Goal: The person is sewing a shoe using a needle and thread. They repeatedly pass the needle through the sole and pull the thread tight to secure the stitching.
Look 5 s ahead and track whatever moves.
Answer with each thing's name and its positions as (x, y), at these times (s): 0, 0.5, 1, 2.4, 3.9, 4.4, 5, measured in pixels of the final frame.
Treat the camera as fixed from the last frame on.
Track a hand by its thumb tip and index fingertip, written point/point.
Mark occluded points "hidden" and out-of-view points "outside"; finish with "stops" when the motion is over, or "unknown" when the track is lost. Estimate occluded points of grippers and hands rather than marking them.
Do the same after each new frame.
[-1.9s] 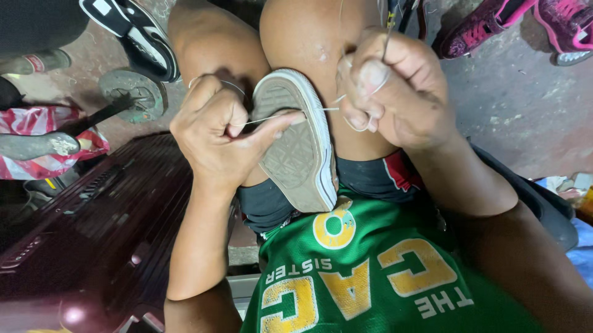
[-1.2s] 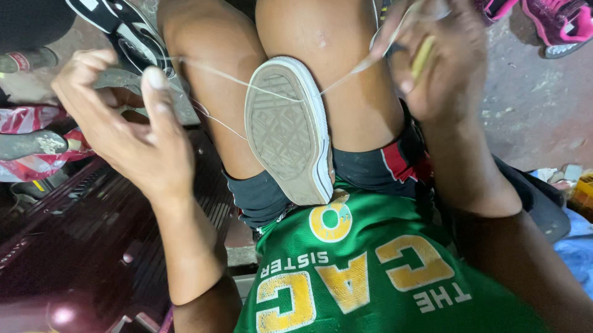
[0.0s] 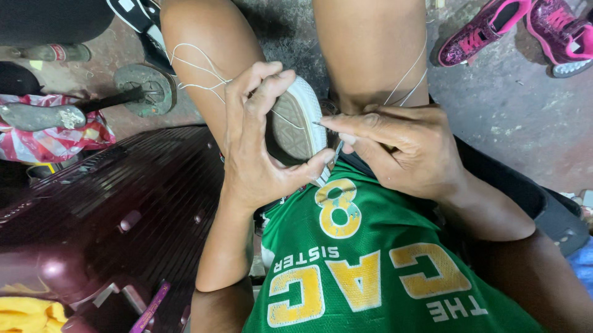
brown high-top sneaker: (298, 131) (295, 135) (306, 123) (314, 114) (318, 102) (322, 101) (327, 94)
stitching awl with yellowish handle: (357, 136) (381, 143) (391, 123) (395, 80) (410, 57) (396, 63) (353, 52)
white sewing thread: (206, 74) (206, 74) (206, 74) (206, 74) (300, 89) (317, 55) (321, 46)
left hand: (332, 150)/(284, 79) (307, 135)/(285, 95) (323, 120)/(303, 77) (333, 106)/(312, 61) (242, 91)/(248, 89) (317, 66)/(316, 52) (317, 69)/(310, 47)
right hand: (348, 133)/(329, 115) (358, 139)/(334, 121) (369, 118)/(352, 103) (367, 88)/(360, 84) (375, 61)/(371, 61) (365, 61)/(362, 52) (347, 62)/(366, 47)

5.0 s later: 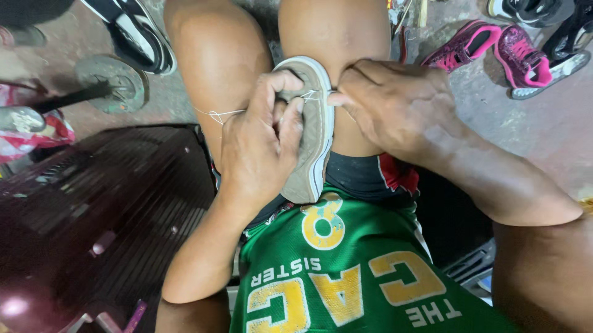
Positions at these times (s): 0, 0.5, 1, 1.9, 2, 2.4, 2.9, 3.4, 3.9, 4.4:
brown high-top sneaker: (306, 130) (310, 115) (316, 106) (335, 157) (338, 155) (327, 149) (331, 163) (321, 152) (321, 154) (322, 148)
stitching awl with yellowish handle: (334, 93) (392, 97) hidden hidden hidden (391, 113) (427, 116) (445, 134) hidden hidden
white sewing thread: (306, 96) (311, 90) (377, 96) (364, 102) (365, 109) (344, 105) (368, 151) (379, 134) (386, 97) (361, 96)
left hand: (296, 104)/(291, 84) (345, 116)/(288, 69) (370, 127)/(361, 84) (347, 97)/(345, 93) (348, 99)/(348, 94) (320, 103)/(324, 88) (333, 111)/(347, 58) (345, 143)/(367, 68) (352, 143)/(352, 69) (354, 136)/(339, 42)
right hand: (327, 102)/(346, 89) (359, 86)/(391, 86) (388, 106)/(429, 110) (368, 117)/(394, 112) (362, 131)/(384, 122) (355, 134)/(361, 106) (392, 128)/(395, 101) (400, 129)/(403, 136) unknown

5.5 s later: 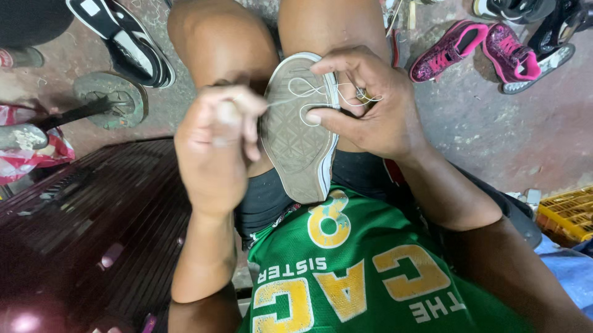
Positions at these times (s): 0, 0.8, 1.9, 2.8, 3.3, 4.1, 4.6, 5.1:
brown high-top sneaker: (299, 130) (292, 111) (290, 112) (299, 99) (295, 103) (317, 139) (301, 151) (283, 155)
stitching awl with yellowish handle: (364, 94) (352, 89) (348, 80) hidden hidden (468, 114) (444, 130) (442, 126)
white sewing thread: (301, 93) (220, 144) (258, 79) (305, 47) (322, 29) (396, 92) (352, 105) (352, 105)
left hand: (259, 106)/(249, 105) (77, 156)/(60, 196) (213, 70)/(204, 121) (311, 95)/(240, 109) (287, 89)/(237, 111) (336, 127)/(293, 57) (301, 137)/(260, 67) (277, 150)/(230, 74)
right hand: (311, 115)/(320, 67) (309, 109)/(317, 75) (306, 99)/(312, 41) (429, 1)/(409, 39) outside/(394, 31) (494, 79)/(467, 76) (429, 115)/(426, 111) (425, 108)/(425, 105)

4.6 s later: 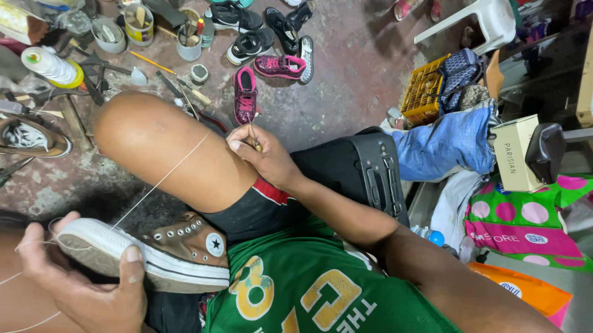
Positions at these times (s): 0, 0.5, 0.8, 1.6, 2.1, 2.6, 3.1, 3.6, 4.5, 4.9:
brown high-top sneaker: (153, 257) (138, 275) (136, 281) (142, 275) (134, 275) (116, 274) (96, 284) (106, 270) (132, 235) (139, 225)
stitching awl with yellowish handle: (256, 143) (247, 143) (253, 140) (245, 141) (244, 145) (202, 185) (167, 223) (183, 204) (184, 192) (181, 180)
white sewing thread: (162, 180) (162, 180) (162, 180) (162, 180) (162, 180) (162, 180) (162, 180) (123, 253) (151, 230) (149, 213)
left hand: (137, 248)/(37, 238) (116, 279)/(20, 267) (115, 281)/(20, 272) (122, 274)/(36, 259) (122, 277)/(25, 266) (137, 272)/(42, 247) (150, 262)/(31, 264) (137, 256)/(58, 251) (161, 227)/(94, 212) (160, 210)/(100, 197)
right hand: (235, 146)/(232, 145) (224, 144)/(224, 143) (229, 140)/(229, 140) (221, 140)/(223, 139) (231, 123)/(221, 131) (183, 176)/(172, 175) (146, 236)/(110, 245) (168, 221)/(129, 227) (182, 190)/(159, 194) (180, 179)/(159, 184)

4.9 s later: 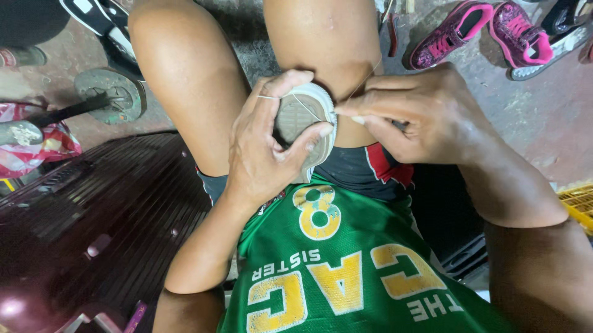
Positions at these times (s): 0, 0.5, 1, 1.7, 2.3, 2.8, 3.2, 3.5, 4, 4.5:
brown high-top sneaker: (304, 128) (310, 130) (310, 129) (305, 125) (305, 122) (309, 123) (300, 126) (307, 123) (315, 119) (319, 112)
stitching awl with yellowish handle: (366, 120) (368, 111) (390, 96) (375, 96) (396, 87) (362, 96) (359, 94) (381, 99) (373, 100) (350, 90)
white sewing thread: (306, 107) (308, 101) (309, 101) (303, 94) (245, 133) (295, 131) (289, 127) (315, 115) (317, 110) (322, 102)
left hand: (326, 128)/(302, 79) (331, 123)/(309, 72) (331, 126)/(313, 73) (326, 121)/(304, 72) (132, 157)/(142, 167) (251, 155)/(234, 149) (220, 139)/(237, 139) (298, 114)/(301, 96) (309, 111)/(299, 101) (309, 104)/(300, 96)
right hand: (365, 116)/(347, 106) (364, 107)/(352, 105) (362, 104)/(353, 100) (343, 102)/(350, 97) (365, 96)/(362, 92) (373, 96)/(372, 92) (357, 102)/(361, 94) (353, 99)/(352, 90) (350, 92)/(352, 88) (340, 100)/(368, 90)

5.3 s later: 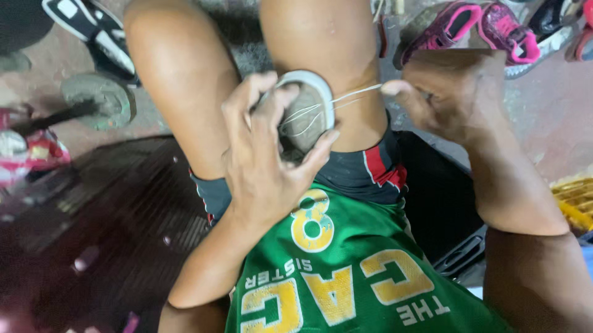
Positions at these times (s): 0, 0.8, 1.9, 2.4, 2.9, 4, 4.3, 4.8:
brown high-top sneaker: (304, 120) (319, 105) (266, 94) (272, 118) (304, 109) (288, 120) (271, 112) (270, 106)
stitching awl with yellowish handle: (412, 91) hidden hidden hidden hidden (354, 92) (332, 82) (329, 74)
white sewing thread: (338, 98) (337, 99) (264, 97) (346, 96) (339, 123) (291, 94) (242, 98) (206, 125)
left hand: (338, 131)/(288, 91) (329, 115)/(333, 90) (329, 111)/(317, 84) (342, 133)/(315, 27) (344, 132)/(316, 40) (274, 115)/(238, 113) (195, 116)/(153, 157) (80, 146)/(78, 181)
right hand: (386, 88)/(430, 95) (354, 104)/(382, 97) unknown

